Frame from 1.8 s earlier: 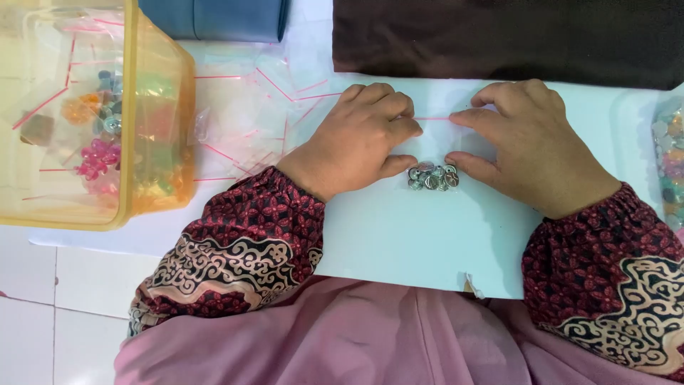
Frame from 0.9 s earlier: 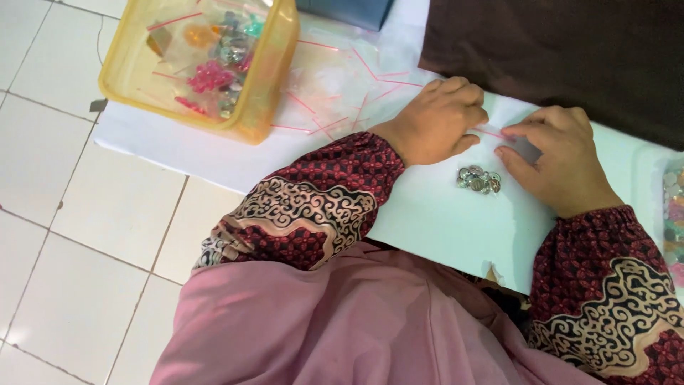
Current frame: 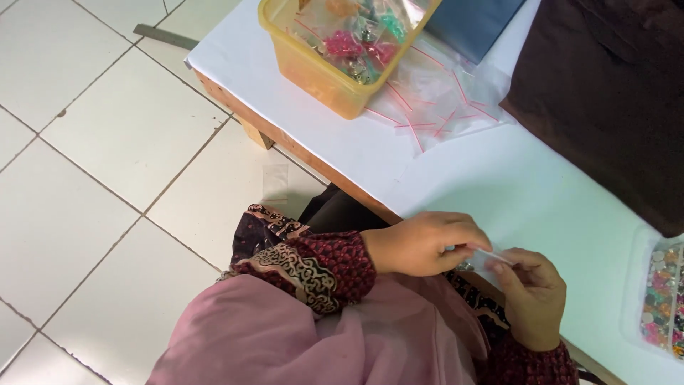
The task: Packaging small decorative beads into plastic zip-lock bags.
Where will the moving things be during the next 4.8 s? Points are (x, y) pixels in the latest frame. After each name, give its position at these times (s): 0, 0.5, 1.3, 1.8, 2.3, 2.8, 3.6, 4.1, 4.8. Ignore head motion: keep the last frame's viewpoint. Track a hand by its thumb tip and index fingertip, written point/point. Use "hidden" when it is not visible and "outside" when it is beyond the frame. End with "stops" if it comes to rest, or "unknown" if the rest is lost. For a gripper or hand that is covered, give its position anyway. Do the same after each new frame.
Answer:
zip-lock bag filled with silver beads: (479, 262) (432, 150) (362, 63) (362, 63) hidden hidden hidden hidden hidden
left hand: (471, 247)/(489, 250) (408, 129)/(421, 133) (405, 147)/(420, 140) (537, 209)/(525, 214) (600, 213)/(597, 210) (583, 216)/(588, 213) (641, 341)/outside (632, 334)/(679, 343) (656, 328)/(683, 337)
right hand: (496, 264)/(501, 255) (455, 135)/(456, 134) (439, 97)/(444, 89) (525, 193)/(528, 189) (566, 201)/(570, 186) (564, 205)/(560, 188) outside/(659, 338) (677, 260)/(680, 241) outside/(682, 254)

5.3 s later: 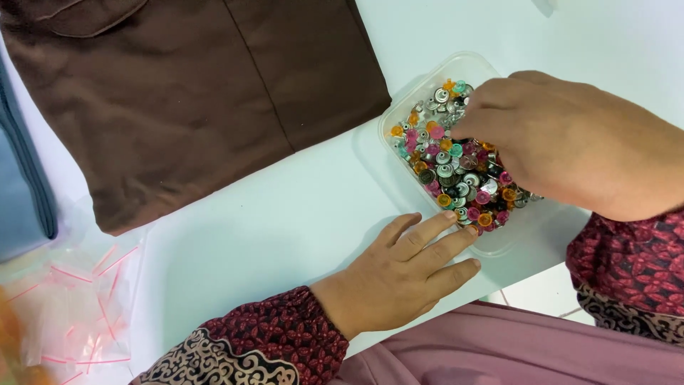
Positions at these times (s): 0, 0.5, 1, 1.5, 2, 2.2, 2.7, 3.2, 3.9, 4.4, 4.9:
dark-faced metal button bead: hidden hidden hidden hidden hidden hidden (361, 231) (269, 251) (277, 256) hidden hidden
silver button bead: hidden hidden hidden hidden (443, 153) (460, 141) (374, 223) (293, 242) (291, 253) hidden hidden
left hand: (451, 274)/(473, 266) (446, 273)/(467, 267) (442, 279)/(462, 277) (445, 282)/(460, 281) (443, 284)/(459, 284) (441, 284)/(462, 282) (370, 244)/(356, 227) (264, 259)/(265, 255) (272, 267)/(271, 261) (287, 291)/(286, 286) (456, 210)/(454, 211)
right hand: (504, 142)/(458, 136) (465, 133)/(462, 143) (451, 164)/(438, 162) (450, 154)/(437, 158) (449, 161)/(429, 160) (460, 154)/(443, 145) (368, 242)/(359, 227) (288, 254)/(279, 248) (285, 269)/(279, 269) (342, 285)/(335, 276) (491, 197)/(469, 186)

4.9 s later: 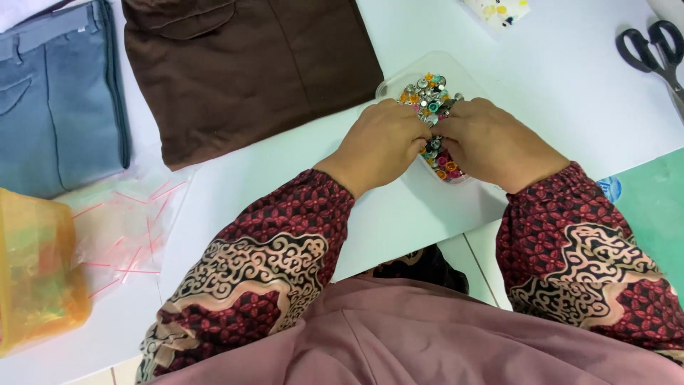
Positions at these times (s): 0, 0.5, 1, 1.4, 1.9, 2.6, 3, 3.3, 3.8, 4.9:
silver button bead: hidden hidden hidden (283, 163) (284, 181) (280, 186) (278, 185) hidden hidden hidden
left hand: (420, 140)/(420, 145) (425, 134)/(416, 141) (386, 127)/(390, 131) (275, 170)/(275, 162) (272, 184)/(264, 180) (265, 183)/(271, 177) (276, 187)/(277, 174) (298, 188)/(303, 179) (415, 121)/(417, 122) (420, 111)/(418, 114)
right hand: (448, 141)/(433, 136) (445, 142)/(441, 133) (455, 118)/(448, 116) (295, 166)/(287, 167) (287, 175)/(278, 174) (292, 176)/(278, 178) (293, 176)/(292, 179) (408, 123)/(403, 119) (433, 128)/(435, 123) (446, 107)/(438, 102)

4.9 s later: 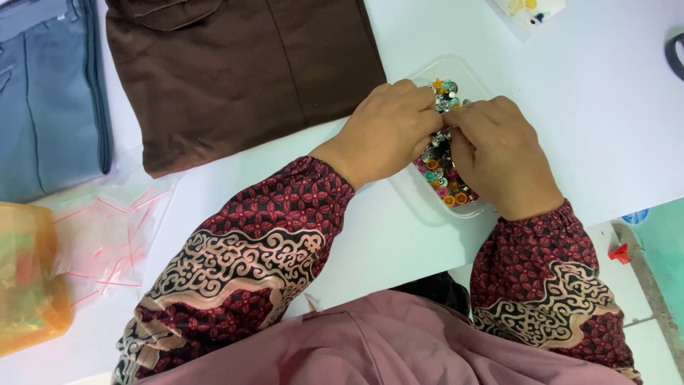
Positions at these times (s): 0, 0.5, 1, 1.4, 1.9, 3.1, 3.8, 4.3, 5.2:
silver button bead: hidden (266, 178) (258, 204) (266, 204) (261, 205) hidden hidden (257, 204) (257, 204)
silver button bead: hidden hidden hidden hidden hidden hidden hidden (245, 184) (272, 181)
left hand: (426, 130)/(423, 134) (264, 186)/(264, 182) (252, 204)/(249, 200) (254, 210)/(250, 203) (244, 206)/(252, 202) (410, 132)/(402, 140) (376, 128)/(380, 139) (228, 194)/(233, 195) (231, 198)/(242, 196)
right hand: (456, 128)/(447, 122) (370, 174)/(361, 179) (280, 183)/(270, 182) (292, 186)/(278, 178) (284, 194)/(267, 191) (438, 145)/(444, 136) (445, 120)/(447, 118) (258, 185)/(258, 185) (289, 172)/(271, 169)

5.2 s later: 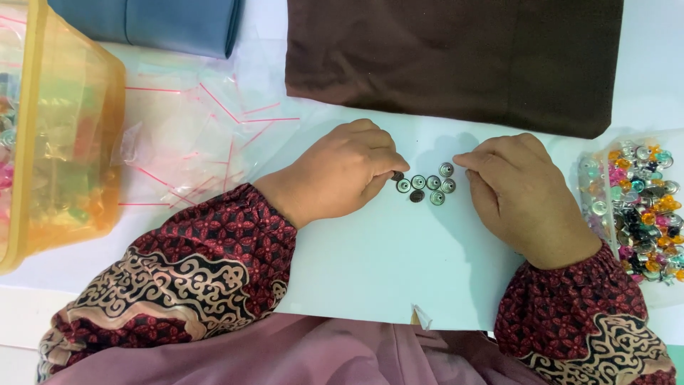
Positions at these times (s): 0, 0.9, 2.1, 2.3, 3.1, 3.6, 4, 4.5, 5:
dark-faced metal button bead: (397, 175) hidden (406, 161) (406, 161) (406, 161) (406, 161) (406, 161) (408, 166) (408, 173)
silver button bead: hidden hidden hidden outside outside (454, 235) (419, 220) stops
left hand: (390, 166)/(405, 171) (379, 173)/(426, 175) (623, 223)/(612, 232) (613, 211)/(604, 227) (649, 217)/(625, 228) (389, 212)/(380, 223) (386, 189)/(379, 197) (378, 186)/(400, 162) (377, 187)/(403, 166)
right hand: (474, 170)/(457, 156) (470, 175)/(451, 170) outside/(680, 240) outside outside (469, 231)/(465, 236) (446, 198)/(435, 194) (477, 187)/(455, 170) (460, 197)/(448, 162)

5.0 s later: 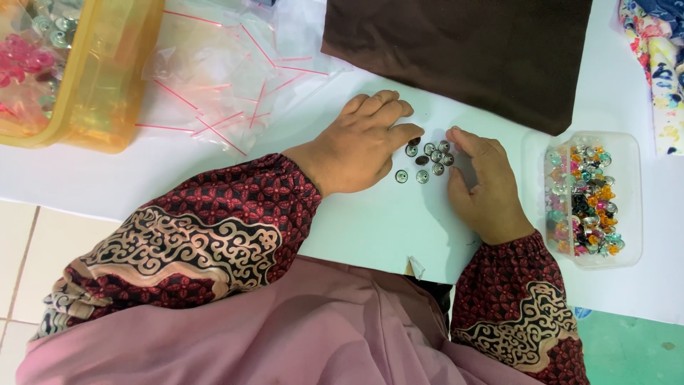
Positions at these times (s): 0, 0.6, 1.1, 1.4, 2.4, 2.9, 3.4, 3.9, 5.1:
empty clear zip-lock bag: hidden hidden hidden hidden hidden (208, 94) (261, 63) outside outside
left hand: (386, 150)/(411, 134) (391, 153)/(414, 138) (318, 273)/(326, 233) (298, 299)/(316, 250) (291, 272)/(307, 253) (227, 166)/(198, 135) (234, 174)/(108, 37) outside unknown
right hand: (457, 166)/(454, 130) (459, 163)/(448, 137) (337, 269)/(335, 233) (338, 300)/(323, 238) (335, 258)/(317, 230) (215, 92)/(189, 57) (318, 57)/(320, 67) outside outside

